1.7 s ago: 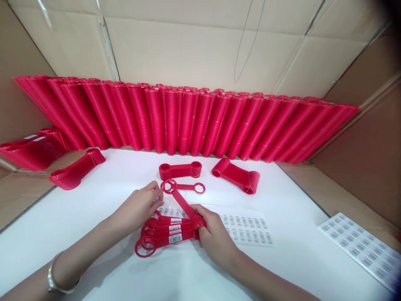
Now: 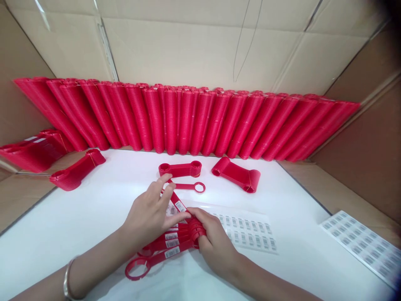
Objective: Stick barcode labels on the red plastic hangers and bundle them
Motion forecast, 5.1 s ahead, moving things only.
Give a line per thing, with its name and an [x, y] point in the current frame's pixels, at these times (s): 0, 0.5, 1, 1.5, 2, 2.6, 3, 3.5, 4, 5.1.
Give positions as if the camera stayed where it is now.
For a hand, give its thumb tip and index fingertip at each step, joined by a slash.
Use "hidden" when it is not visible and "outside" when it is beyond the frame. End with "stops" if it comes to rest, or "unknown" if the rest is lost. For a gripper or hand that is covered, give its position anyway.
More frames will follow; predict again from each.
bundle of red plastic hangers: [170, 237] [172, 231] [172, 226] [173, 226] [168, 235] [169, 237] [171, 237] [176, 251] [198, 259] [155, 149]
small white barcode label: [180, 206] [182, 205] [177, 214] [178, 215] [175, 218] [175, 218] hidden hidden hidden hidden
small white barcode label: hidden hidden hidden hidden [181, 209] [183, 207] [180, 206] [187, 226] hidden [171, 148]
left hand: [186, 212]/[175, 189] [164, 186]/[168, 183] [160, 190]/[159, 197] [159, 196]/[156, 202] [181, 203]/[179, 212] [181, 202]/[179, 212] [183, 209]/[177, 201] [179, 209]/[171, 213] [183, 276]/[188, 250] [161, 149]/[157, 136]
right hand: [201, 237]/[177, 218] [201, 232]/[178, 213] [201, 230]/[180, 207] [201, 228]/[180, 211] [202, 235]/[178, 215] [202, 236]/[178, 215] [203, 238]/[178, 215] [215, 250]/[190, 231] [232, 254]/[218, 246] [173, 155]/[172, 154]

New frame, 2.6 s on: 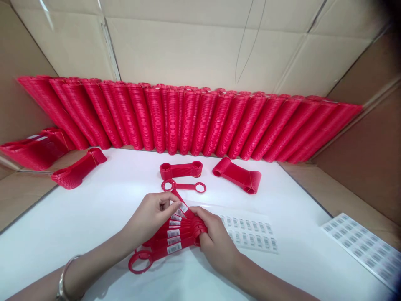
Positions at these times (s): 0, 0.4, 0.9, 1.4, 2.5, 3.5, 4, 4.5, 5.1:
bundle of red plastic hangers: [172, 237] [173, 237] [180, 250] [200, 258] [160, 149] [173, 163] stops
bundle of red plastic hangers: [181, 168] [181, 168] [181, 168] [181, 168] [181, 168] [181, 167] [191, 178] [192, 186] [189, 191]
long sheet of barcode labels: [217, 229] [217, 229] [217, 229] [217, 229] [217, 229] [217, 229] [217, 229] [227, 230] [237, 231]
small white barcode label: [184, 207] [181, 206] [188, 226] hidden [172, 148] hidden hidden [174, 162] [174, 162]
left hand: [182, 202]/[180, 212] [184, 209]/[178, 201] [180, 209]/[172, 213] [183, 276]/[188, 250] [163, 148]/[159, 136] [172, 170]/[170, 169] [177, 173]/[174, 168] unknown
right hand: [203, 236]/[179, 215] [204, 238]/[179, 215] [216, 251]/[191, 231] [232, 255]/[218, 247] [174, 155]/[174, 154] [191, 174]/[188, 170] [207, 194]/[198, 194] [205, 205]/[197, 202] [203, 211]/[196, 209]

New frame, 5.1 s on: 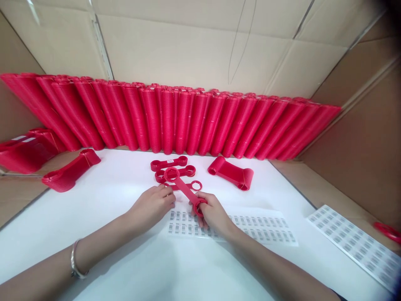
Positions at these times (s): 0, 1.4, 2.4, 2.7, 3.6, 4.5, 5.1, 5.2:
bundle of red plastic hangers: [185, 190] [181, 195] [180, 197] [182, 195] [182, 192] [182, 193] [182, 195] [182, 196]
left hand: [173, 202]/[172, 207] [181, 198]/[177, 205] [182, 197]/[176, 196] [180, 199]/[183, 200] [181, 196]/[181, 201] [178, 196]/[178, 200] [180, 203]/[190, 195] [179, 202]/[189, 199]
right hand: [199, 208]/[192, 207] [198, 213]/[190, 214] [195, 216]/[189, 217] [197, 214]/[191, 213] stops

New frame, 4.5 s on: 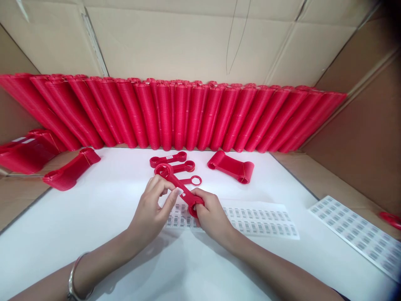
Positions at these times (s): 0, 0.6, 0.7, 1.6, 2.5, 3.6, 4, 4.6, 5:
bundle of red plastic hangers: [179, 187] [180, 190] [180, 191] [189, 180] [187, 181] [187, 183] [187, 183] [181, 186] [179, 189]
small white barcode label: [182, 194] hidden hidden [156, 180] [161, 187] [163, 180] [167, 181] [173, 188] [179, 197]
left hand: [176, 191]/[176, 195] [178, 197]/[187, 190] [177, 197]/[186, 193] [150, 188]/[157, 184] [149, 198]/[159, 190] [164, 196]/[163, 181] [167, 199]/[167, 183] [171, 197]/[171, 191] [177, 201]/[177, 201]
right hand: [197, 207]/[190, 207] [197, 208]/[189, 209] [197, 208]/[189, 209] [206, 201]/[199, 199] [205, 202]/[198, 199] [203, 203]/[195, 199] [203, 203]/[194, 199] [201, 204]/[192, 203] [198, 205]/[189, 207]

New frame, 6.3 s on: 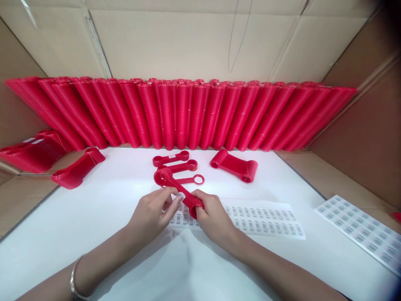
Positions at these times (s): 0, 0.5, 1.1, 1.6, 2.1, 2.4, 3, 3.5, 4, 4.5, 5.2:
small white barcode label: [181, 196] [178, 196] [172, 178] [164, 192] [182, 195] [182, 195] [181, 195] [180, 197] [177, 183] [167, 190] [182, 197]
left hand: [179, 199]/[179, 198] [185, 200]/[175, 198] [184, 196]/[169, 182] [161, 193]/[160, 196] [179, 195]/[177, 200] [178, 196]/[177, 200] [177, 196]/[177, 200] [181, 198]/[175, 196] [182, 199]/[172, 182] [165, 191]/[164, 196] [177, 197]/[176, 202]
right hand: [198, 207]/[193, 211] [197, 211]/[191, 213] [193, 213]/[186, 213] [200, 210]/[194, 208] [200, 209]/[191, 208] [199, 208]/[190, 209] [198, 209]/[191, 210] [197, 213]/[192, 214] [195, 215]/[190, 217] [199, 211]/[194, 211] [198, 211]/[191, 212]

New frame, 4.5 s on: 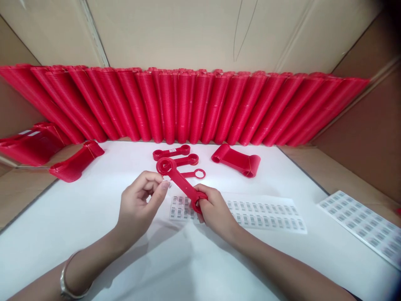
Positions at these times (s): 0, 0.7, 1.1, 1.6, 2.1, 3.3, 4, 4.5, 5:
bundle of red plastic hangers: [182, 183] [180, 185] [180, 185] [180, 187] [180, 188] [182, 188] [203, 174] [213, 172] [212, 172]
small white barcode label: [168, 184] [183, 191] [182, 190] [181, 190] [179, 189] [182, 188] [204, 174] [215, 173] [213, 173]
left hand: [165, 184]/[164, 190] [178, 191]/[177, 195] [178, 191]/[178, 195] [180, 192]/[173, 188] [180, 191]/[172, 188] [185, 195]/[180, 176] [201, 174]/[201, 184] [210, 167]/[219, 183] [208, 167]/[212, 184]
right hand: [201, 205]/[195, 205] [199, 205]/[192, 206] [199, 205]/[193, 207] [197, 206]/[192, 209] [197, 206]/[193, 210] [200, 207]/[193, 208] [217, 193]/[208, 189] [226, 189]/[217, 185] [227, 190]/[217, 186]

